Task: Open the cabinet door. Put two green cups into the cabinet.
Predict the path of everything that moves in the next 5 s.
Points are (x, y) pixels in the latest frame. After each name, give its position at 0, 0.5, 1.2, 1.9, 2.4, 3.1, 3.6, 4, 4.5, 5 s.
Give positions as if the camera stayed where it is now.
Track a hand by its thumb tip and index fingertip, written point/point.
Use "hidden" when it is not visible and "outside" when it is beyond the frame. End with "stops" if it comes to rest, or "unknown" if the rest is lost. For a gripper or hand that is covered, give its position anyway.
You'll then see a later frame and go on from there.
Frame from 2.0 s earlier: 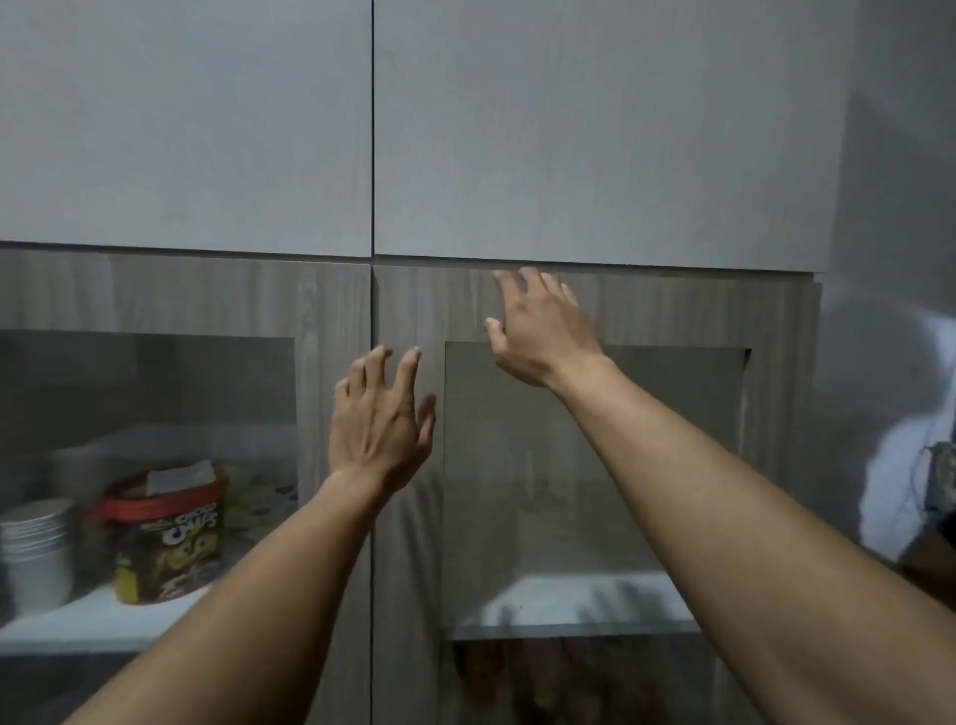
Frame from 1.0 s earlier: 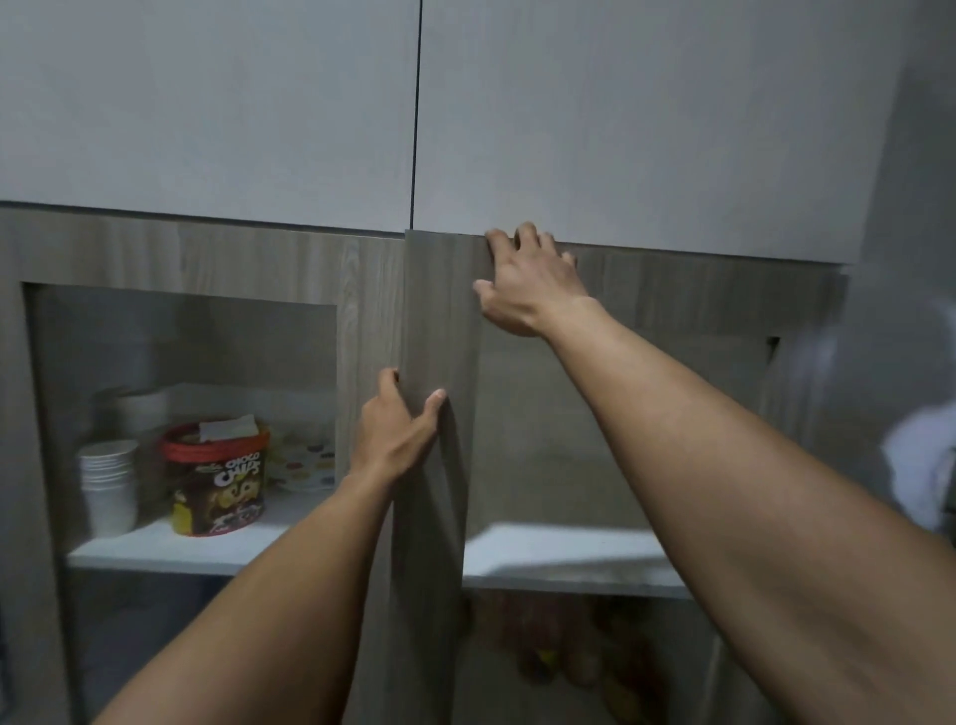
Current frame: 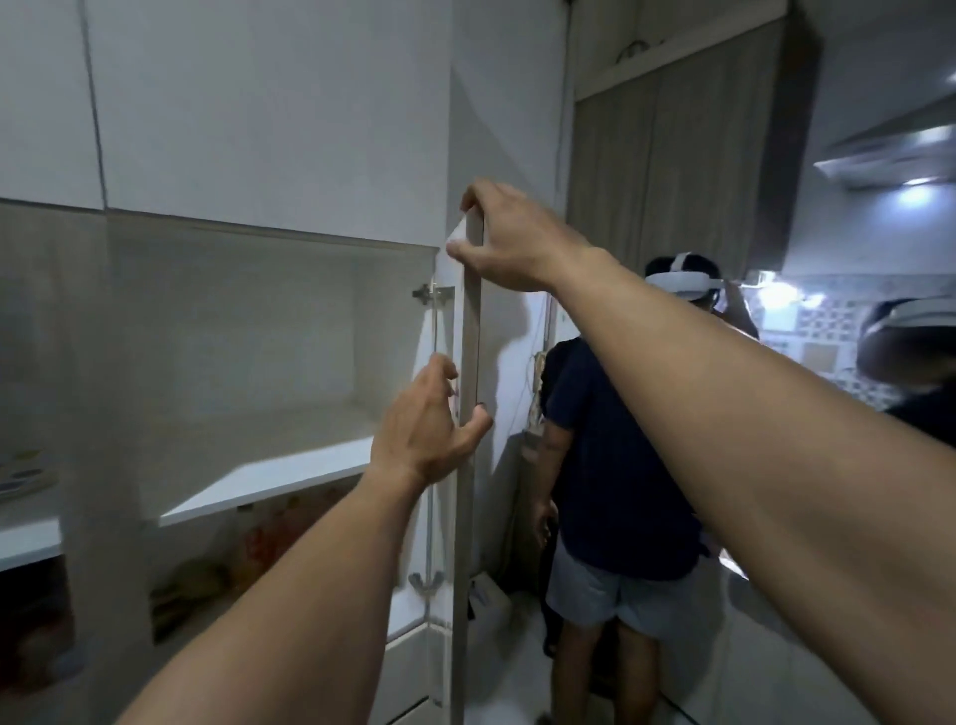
wooden cabinet door with glass pane: (466, 501) (524, 489) (535, 443) (537, 442) (506, 408) stops
left hand: (487, 404)/(457, 380) (663, 392)/(602, 325) (714, 382)/(658, 326) (706, 361)/(665, 323) (542, 340)/(524, 308) (98, 469)/(39, 432) outside outside unknown
right hand: (452, 244)/(469, 212) (656, 259)/(652, 226) (725, 284)/(717, 238) (717, 286)/(717, 241) (591, 303)/(590, 266) (177, 408)/(175, 359) outside outside outside outside

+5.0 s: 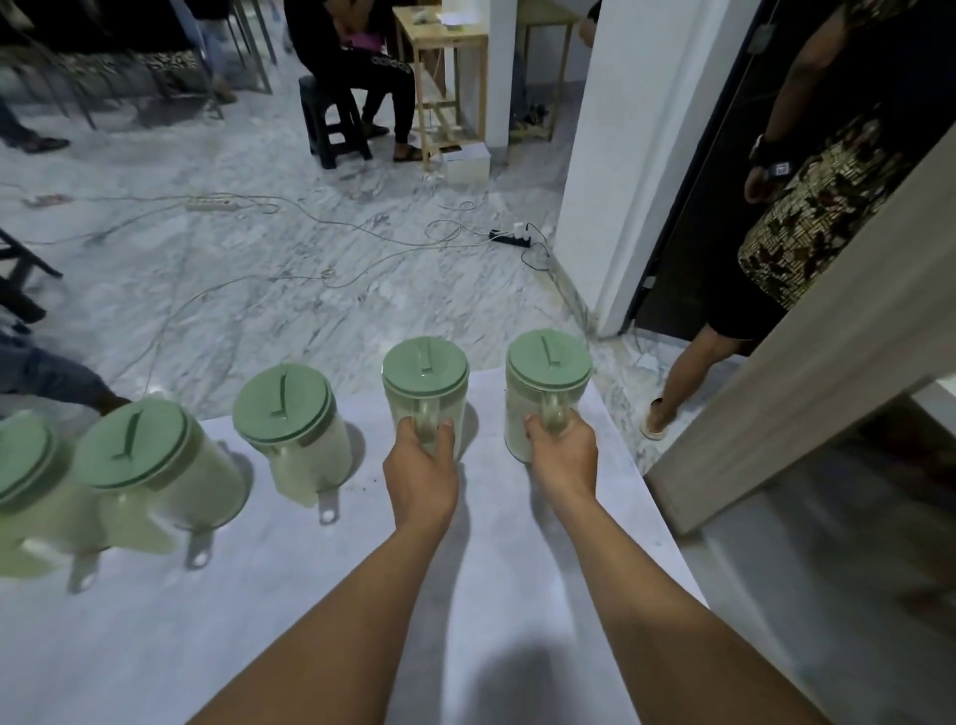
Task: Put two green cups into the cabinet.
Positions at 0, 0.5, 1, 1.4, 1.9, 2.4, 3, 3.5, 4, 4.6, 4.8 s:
green lidded cup: (545, 392) (587, 354) outside hidden hidden hidden hidden hidden hidden hidden hidden
green lidded cup: (426, 396) (430, 345) (480, 321) hidden hidden hidden hidden hidden hidden hidden hidden
left hand: (442, 417)/(435, 431) (438, 353)/(437, 378) (456, 370)/(460, 427) unknown
right hand: (533, 416)/(537, 419) (574, 375)/(575, 389) outside unknown

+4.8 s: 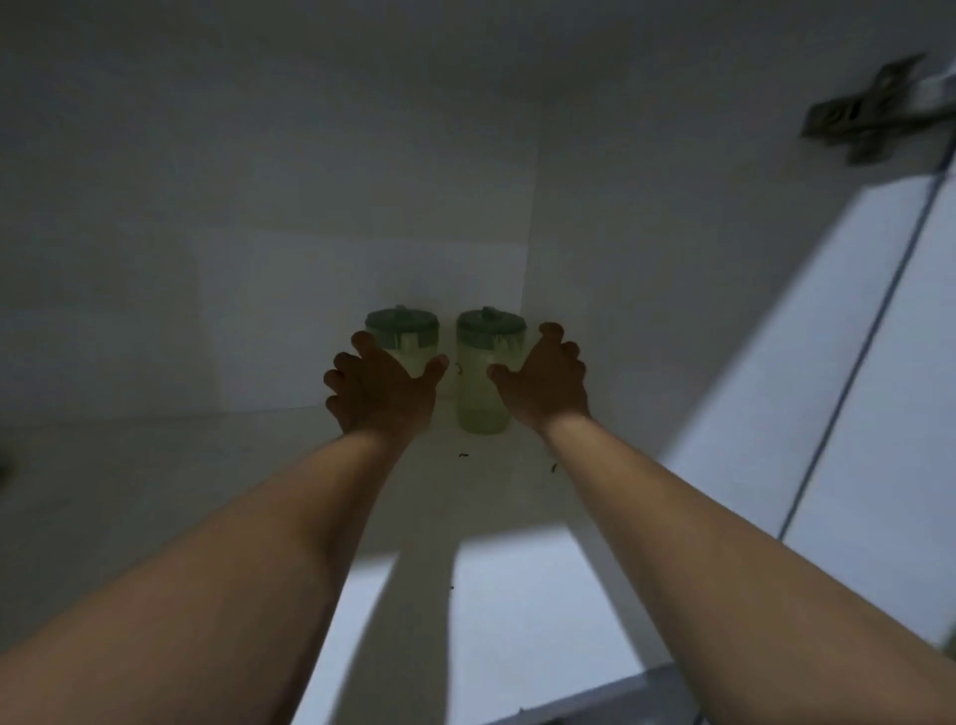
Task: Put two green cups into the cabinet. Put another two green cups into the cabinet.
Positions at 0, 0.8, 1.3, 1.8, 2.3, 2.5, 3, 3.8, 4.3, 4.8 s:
left hand: (443, 355)/(367, 343) outside unknown
right hand: (490, 363)/(543, 329) (160, 331)/(353, 199) unknown

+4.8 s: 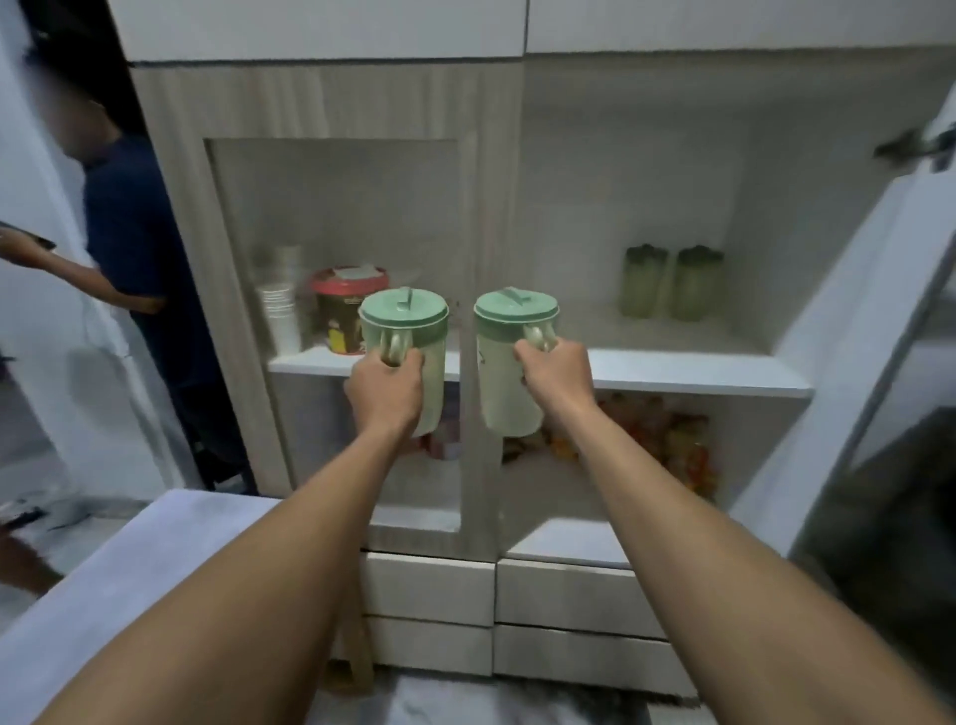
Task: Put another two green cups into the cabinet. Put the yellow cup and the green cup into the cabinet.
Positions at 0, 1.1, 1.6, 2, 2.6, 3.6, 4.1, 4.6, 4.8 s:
green lidded cup: (514, 362) (714, 287) (652, 287) (624, 280) (611, 273) (589, 278) stops
green lidded cup: (405, 360) (614, 277) (585, 269) (568, 280) (558, 277) stops
left hand: (413, 348)/(414, 367) (632, 264)/(630, 281) (596, 259)/(596, 270) (582, 265)/(578, 275) (575, 262)/(570, 271) (640, 255)/(617, 230) (599, 241)/(577, 218) (387, 340)/(342, 315) (263, 424)/(204, 399)
right hand: (517, 346)/(517, 357) (716, 283)/(716, 289) (654, 271)/(652, 280) (623, 271)/(624, 281) (610, 265)/(614, 273) (660, 261)/(665, 266) (625, 242)/(638, 233) (430, 319)/(434, 299) (312, 375)/(323, 323)

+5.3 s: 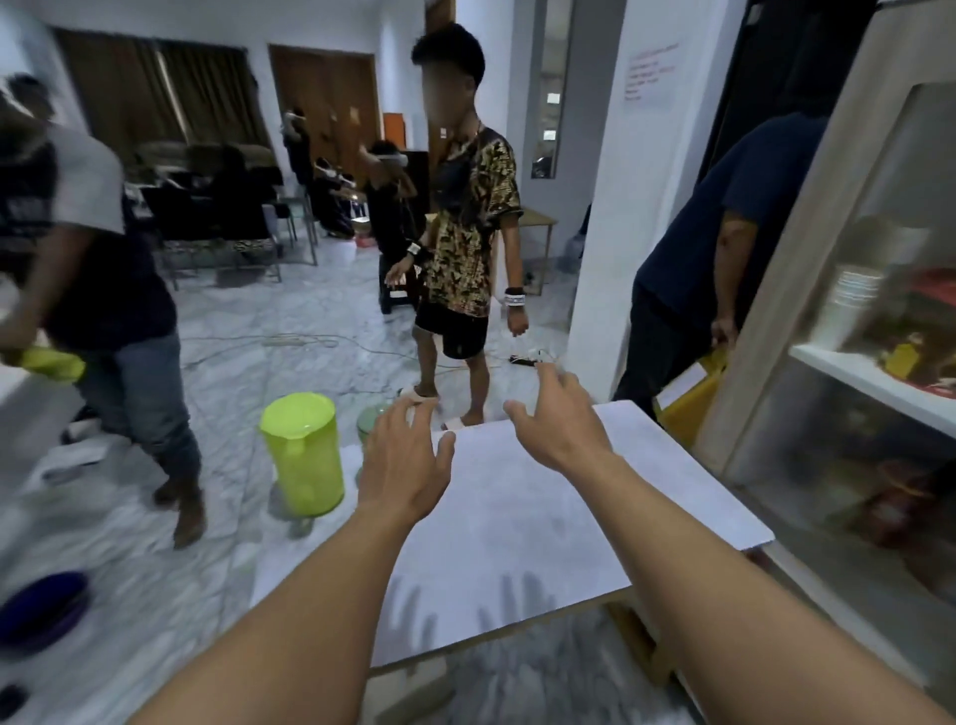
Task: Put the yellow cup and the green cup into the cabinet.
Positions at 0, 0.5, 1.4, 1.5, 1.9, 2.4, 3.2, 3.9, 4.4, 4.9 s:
green lidded cup: (372, 428) (372, 428) (390, 449) (399, 443) (460, 411) (692, 447) hidden hidden hidden hidden
large yellow lidded cup: (303, 453) (303, 453) (304, 449) (308, 441) (380, 395) (582, 388) outside outside outside outside
left hand: (446, 432)/(427, 404) (309, 458)/(267, 453) (299, 431)/(311, 447) (302, 421)/(313, 440) (366, 370)/(365, 391) (576, 353)/(570, 379) outside outside outside outside
right hand: (512, 398)/(538, 369) (373, 444)/(391, 418) (375, 447)/(382, 455) (383, 440)/(391, 451) (447, 408)/(449, 420) (693, 447)/(688, 462) unknown

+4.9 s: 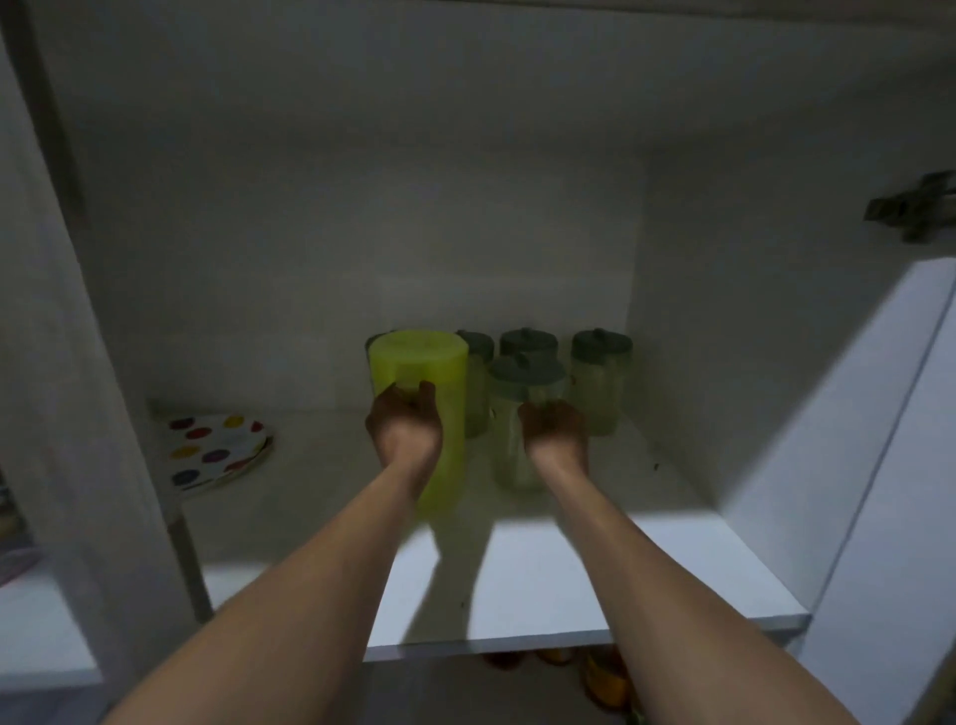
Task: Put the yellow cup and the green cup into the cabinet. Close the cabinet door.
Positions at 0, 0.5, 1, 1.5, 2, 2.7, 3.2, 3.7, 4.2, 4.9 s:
wooden cabinet door with glass pane: (904, 538) (904, 538) (904, 538) (904, 538) (904, 538) (904, 538) outside outside outside (581, 545)
green lidded cup: (526, 422) (526, 413) (499, 447) stops
large yellow lidded cup: (420, 416) (426, 405) (428, 397) stops
left hand: (421, 379)/(422, 407) (436, 371)/(401, 378) (467, 353)/(415, 355) (605, 388)/(558, 332) unknown
right hand: (523, 407)/(523, 429) (505, 408)/(522, 416) (554, 425)/(590, 402) (709, 488)/(769, 417) unknown

